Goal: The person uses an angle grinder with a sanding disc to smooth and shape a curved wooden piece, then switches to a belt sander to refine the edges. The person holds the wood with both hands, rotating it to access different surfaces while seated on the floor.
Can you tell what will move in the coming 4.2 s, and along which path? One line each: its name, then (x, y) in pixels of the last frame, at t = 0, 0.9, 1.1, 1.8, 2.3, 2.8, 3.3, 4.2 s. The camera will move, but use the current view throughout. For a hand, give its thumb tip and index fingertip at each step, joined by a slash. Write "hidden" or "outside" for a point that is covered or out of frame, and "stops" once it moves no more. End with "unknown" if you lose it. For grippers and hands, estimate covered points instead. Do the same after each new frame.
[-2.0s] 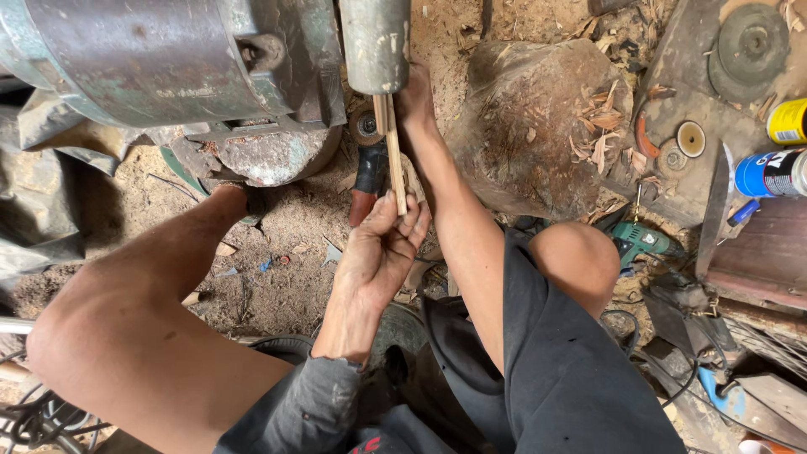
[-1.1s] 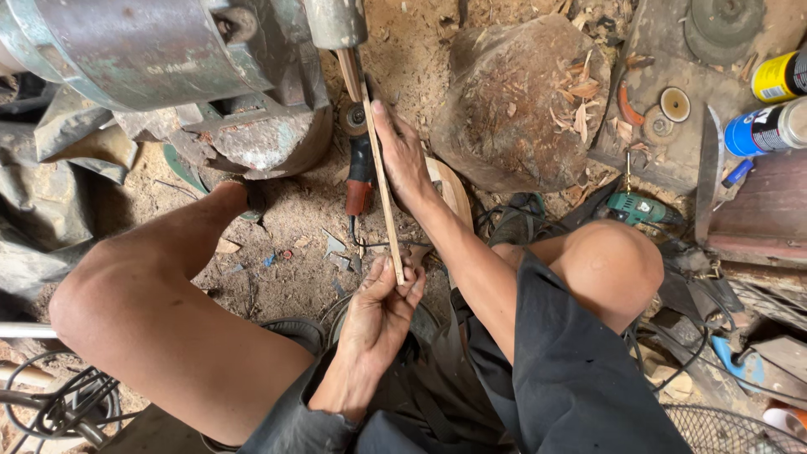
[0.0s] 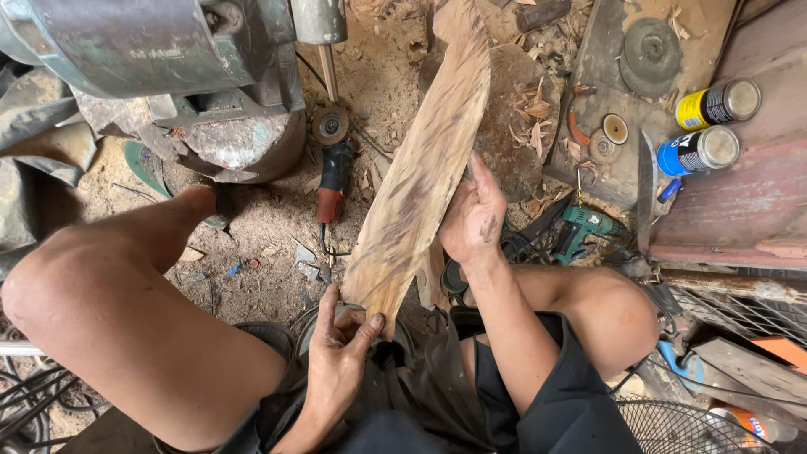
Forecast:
curved flat wooden piece: (426, 170) (389, 166) (363, 158) (358, 178) (376, 237) (416, 201) (372, 236) (365, 165)
left hand: (375, 318)/(338, 279) (404, 233)/(367, 195) (380, 203)/(355, 173) (371, 202)/(353, 173) (402, 302)/(365, 248) (404, 322)/(369, 271) (360, 290)/(363, 261) (352, 173)/(359, 158)
right hand: (479, 156)/(449, 138) (407, 97)/(399, 90) (376, 62)/(374, 53) (356, 68)/(345, 65) (379, 125)/(368, 147) (471, 132)/(432, 100) (374, 120)/(372, 110) (355, 48)/(343, 60)

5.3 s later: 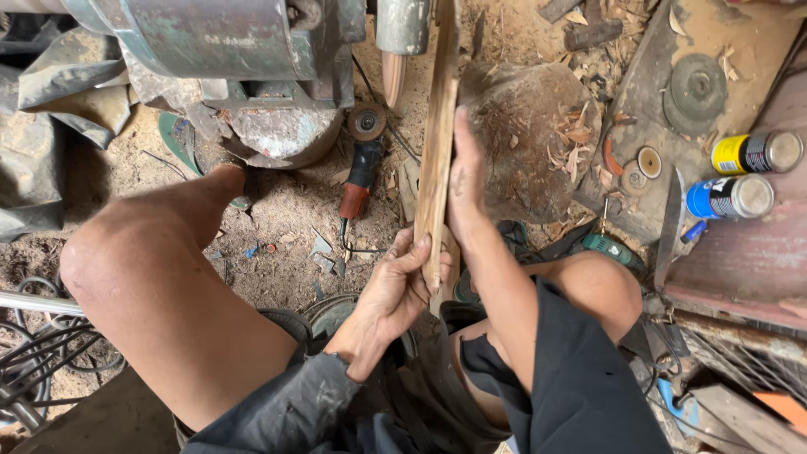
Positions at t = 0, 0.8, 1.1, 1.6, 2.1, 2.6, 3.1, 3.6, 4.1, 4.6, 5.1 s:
curved flat wooden piece: (438, 139) (414, 129) (418, 133) (411, 126) (403, 128) (404, 178) (455, 194) (535, 197) (491, 201) (435, 128) (399, 127)
left hand: (424, 240)/(430, 229) (354, 124)/(400, 121) (351, 108)/(404, 95) (352, 122)/(397, 125) (398, 181)/(404, 183) (402, 264)/(403, 261) (415, 332)/(398, 299) (417, 297)/(406, 271) (457, 321)/(461, 293) (429, 239)/(418, 221) (405, 176)/(397, 170)
right hand: (463, 113)/(433, 121) (434, 37)/(429, 35) (433, 39)/(426, 44) (420, 41)/(407, 53) (416, 70)/(394, 86) (417, 135)/(402, 127) (510, 175)/(472, 165) (571, 194)/(566, 178) (508, 190)/(465, 188) (452, 103)/(428, 114) (404, 80)/(390, 88)

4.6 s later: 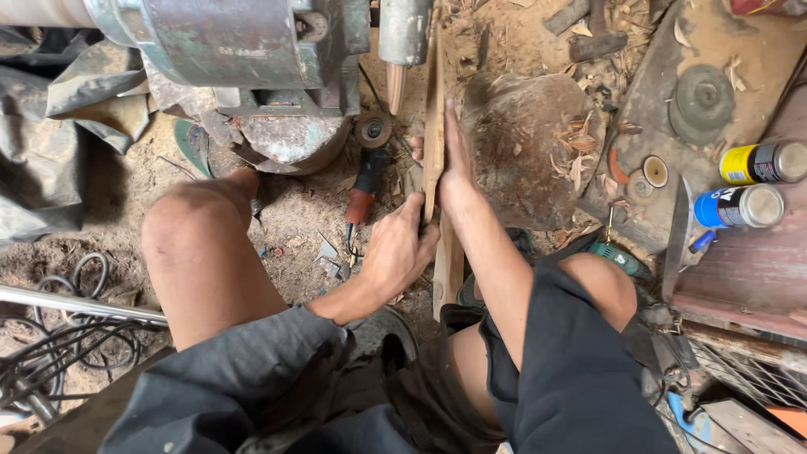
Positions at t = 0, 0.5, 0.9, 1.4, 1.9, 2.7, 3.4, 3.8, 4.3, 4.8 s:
curved flat wooden piece: (435, 126) (400, 126) (402, 130) (401, 123) (404, 130) stops
left hand: (429, 231)/(418, 214) (406, 172)/(398, 166) (406, 156)/(400, 153) (407, 176)/(401, 172) (406, 160)/(402, 155) (411, 189)/(406, 182) (402, 172)/(396, 162) (401, 155)/(398, 151) (400, 166)/(398, 160) (399, 157)/(396, 152)
right hand: (451, 103)/(427, 114) (405, 82)/(391, 89) (407, 82)/(406, 82) (408, 82)/(394, 84) (408, 79)/(400, 84) (416, 86)/(395, 94) (413, 84)/(395, 88) (411, 79)/(394, 83) (417, 87)/(399, 89) (412, 81)/(394, 87)

